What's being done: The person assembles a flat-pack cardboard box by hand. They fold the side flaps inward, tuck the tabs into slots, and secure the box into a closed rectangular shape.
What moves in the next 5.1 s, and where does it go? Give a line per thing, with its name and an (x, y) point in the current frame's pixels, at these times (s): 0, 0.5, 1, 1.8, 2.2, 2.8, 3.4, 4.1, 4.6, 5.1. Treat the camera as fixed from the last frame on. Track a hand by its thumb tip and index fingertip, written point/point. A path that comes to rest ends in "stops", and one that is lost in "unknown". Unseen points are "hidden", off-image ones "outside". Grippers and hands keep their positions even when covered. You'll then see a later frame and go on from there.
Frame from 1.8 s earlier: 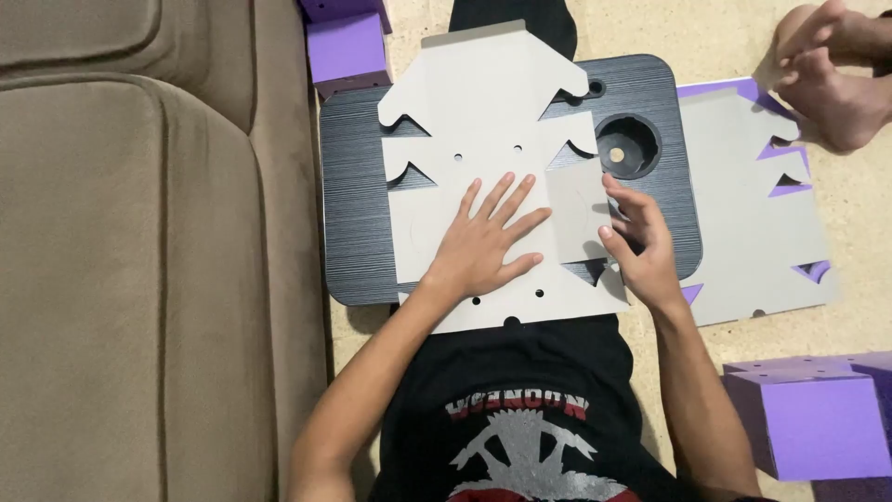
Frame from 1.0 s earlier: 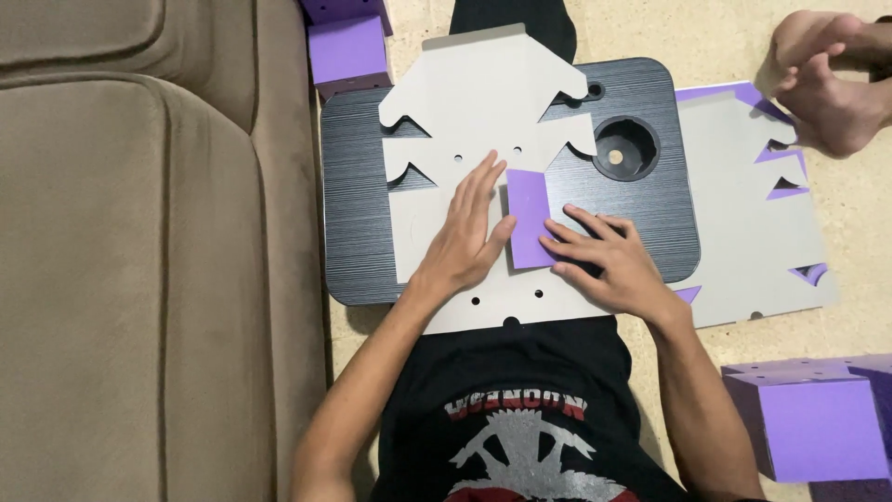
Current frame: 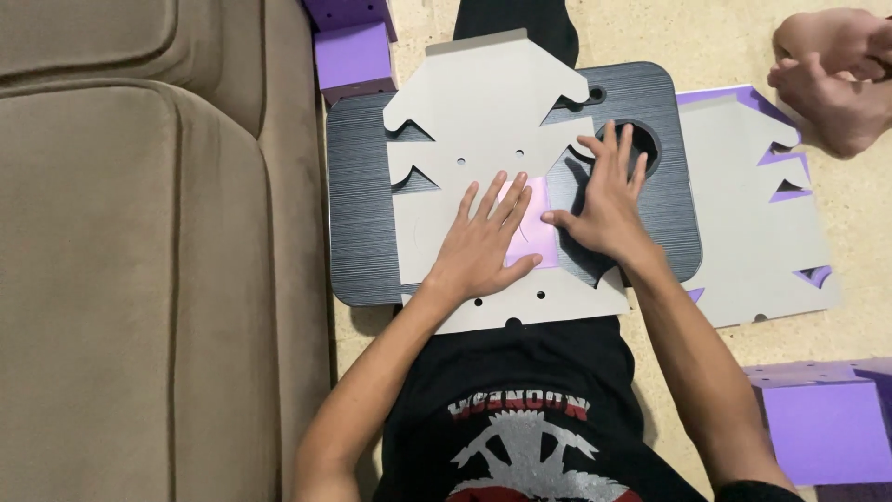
left hand: (544, 256)/(530, 190) (534, 237)/(529, 186) (525, 206)/(530, 169) (525, 192)/(528, 155) stops
right hand: (540, 219)/(578, 140) (539, 185)/(569, 118) (542, 235)/(574, 159) (540, 200)/(583, 118) (539, 172)/(573, 107) (546, 213)/(579, 147) (548, 211)/(587, 137) (543, 178)/(592, 115) (552, 250)/(578, 174) (545, 206)/(575, 136)

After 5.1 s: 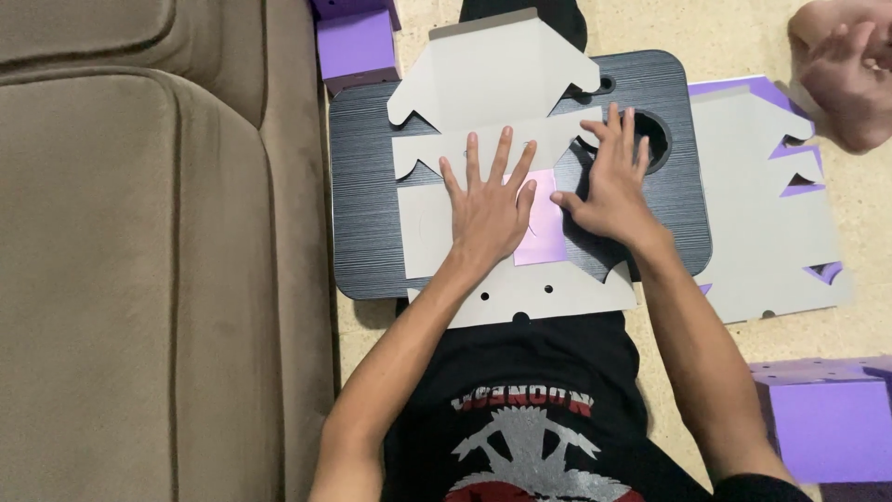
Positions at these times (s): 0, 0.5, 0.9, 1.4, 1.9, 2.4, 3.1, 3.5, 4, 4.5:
right hand: (550, 200)/(582, 128) (547, 193)/(577, 125) (554, 258)/(578, 173) (545, 169)/(575, 96) (553, 248)/(574, 162) (549, 209)/(575, 124) (550, 237)/(572, 153) (552, 237)/(576, 156) (547, 175)/(573, 102) (557, 263)/(580, 181)

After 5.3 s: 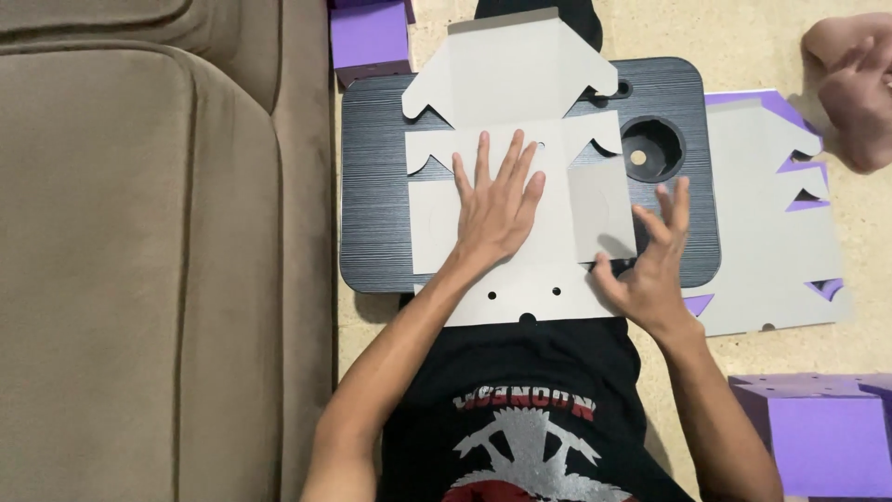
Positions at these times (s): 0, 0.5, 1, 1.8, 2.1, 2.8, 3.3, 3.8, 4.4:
left hand: (543, 175)/(533, 143) (540, 174)/(537, 148) (546, 182)/(536, 151) (449, 239)/(425, 198) (444, 229)/(431, 186) (495, 255)/(480, 203) (481, 253)/(433, 174) (467, 181)/(432, 120) (469, 228)/(445, 170)
right hand: (599, 253)/(635, 206) (518, 253)/(516, 207) (515, 241)/(509, 195) (513, 240)/(506, 198) (514, 240)/(506, 198) (508, 257)/(500, 202) (504, 265)/(500, 208) (505, 265)/(500, 210) (508, 248)/(501, 208)

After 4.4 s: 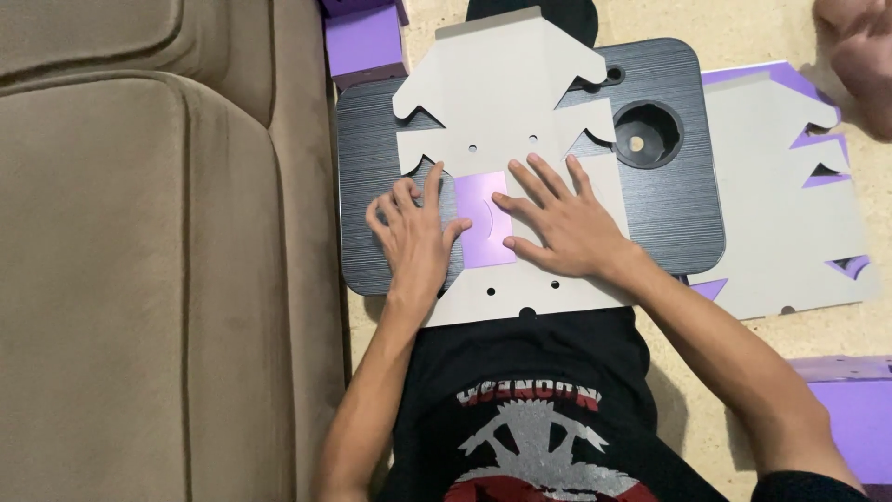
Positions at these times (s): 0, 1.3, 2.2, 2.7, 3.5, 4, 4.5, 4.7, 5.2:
left hand: (466, 225)/(437, 169) (471, 198)/(436, 131) (484, 260)/(422, 160) (466, 180)/(418, 107) (474, 271)/(449, 182) (500, 282)/(533, 252) (488, 277)/(457, 240) (485, 327)/(485, 256) (453, 317)/(471, 248)
right hand: (504, 242)/(496, 203) (502, 242)/(499, 212) (503, 238)/(496, 216) (503, 239)/(498, 218) (507, 233)/(504, 196) (528, 214)/(517, 199) (543, 202)/(526, 199) (555, 195)/(533, 188) (557, 192)/(532, 184)

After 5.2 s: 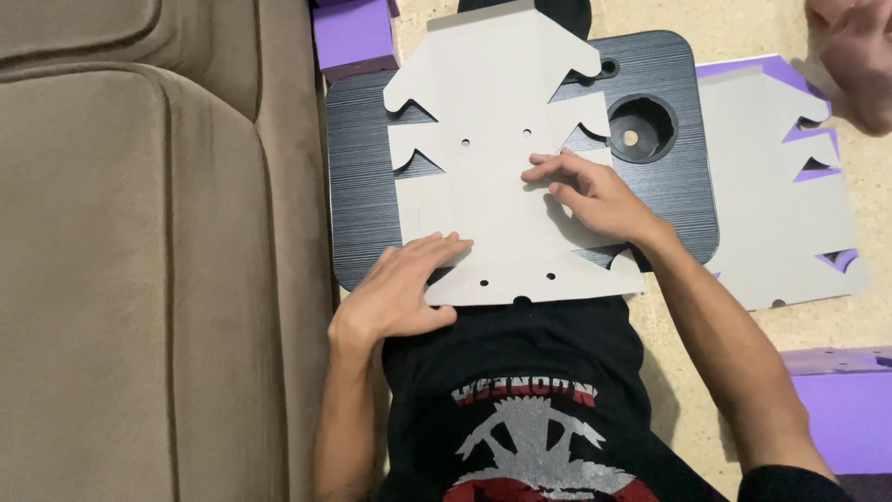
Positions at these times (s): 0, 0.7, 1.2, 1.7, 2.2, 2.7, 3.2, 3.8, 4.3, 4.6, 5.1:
left hand: (450, 314)/(468, 244) (462, 248)/(472, 194) (468, 236)/(478, 204) (470, 234)/(487, 202) (475, 237)/(488, 206) (476, 227)/(484, 203) (490, 218)/(484, 186) (490, 214)/(491, 169) (478, 207)/(495, 172) (473, 210)/(483, 187) (472, 220)/(475, 197)
right hand: (554, 186)/(528, 179) (611, 140)/(545, 152) (545, 228)/(542, 193) (567, 244)/(564, 200) (569, 252)/(556, 222) (565, 251)/(554, 222) (564, 256)/(565, 217) (559, 256)/(567, 182) (509, 261)/(502, 171) (484, 261)/(464, 177) (449, 268)/(446, 179)

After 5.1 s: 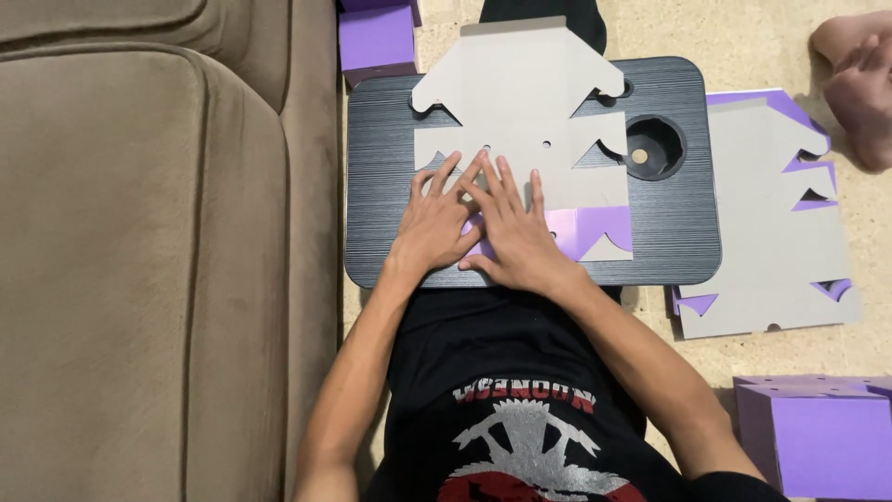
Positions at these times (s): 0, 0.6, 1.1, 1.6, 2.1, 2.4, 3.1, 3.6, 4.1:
left hand: (484, 224)/(487, 202) (496, 221)/(509, 186) (502, 222)/(511, 183) (483, 224)/(486, 199) (487, 224)/(492, 188) (500, 221)/(511, 184) (501, 219)/(511, 183) (482, 223)/(488, 195) (500, 220)/(511, 185)
right hand: (458, 269)/(462, 182) (551, 265)/(565, 181) (556, 265)/(548, 177) (472, 267)/(448, 185) (463, 268)/(458, 185) (509, 265)/(515, 180) (533, 269)/(532, 179) (455, 269)/(448, 186) (512, 265)/(519, 181)

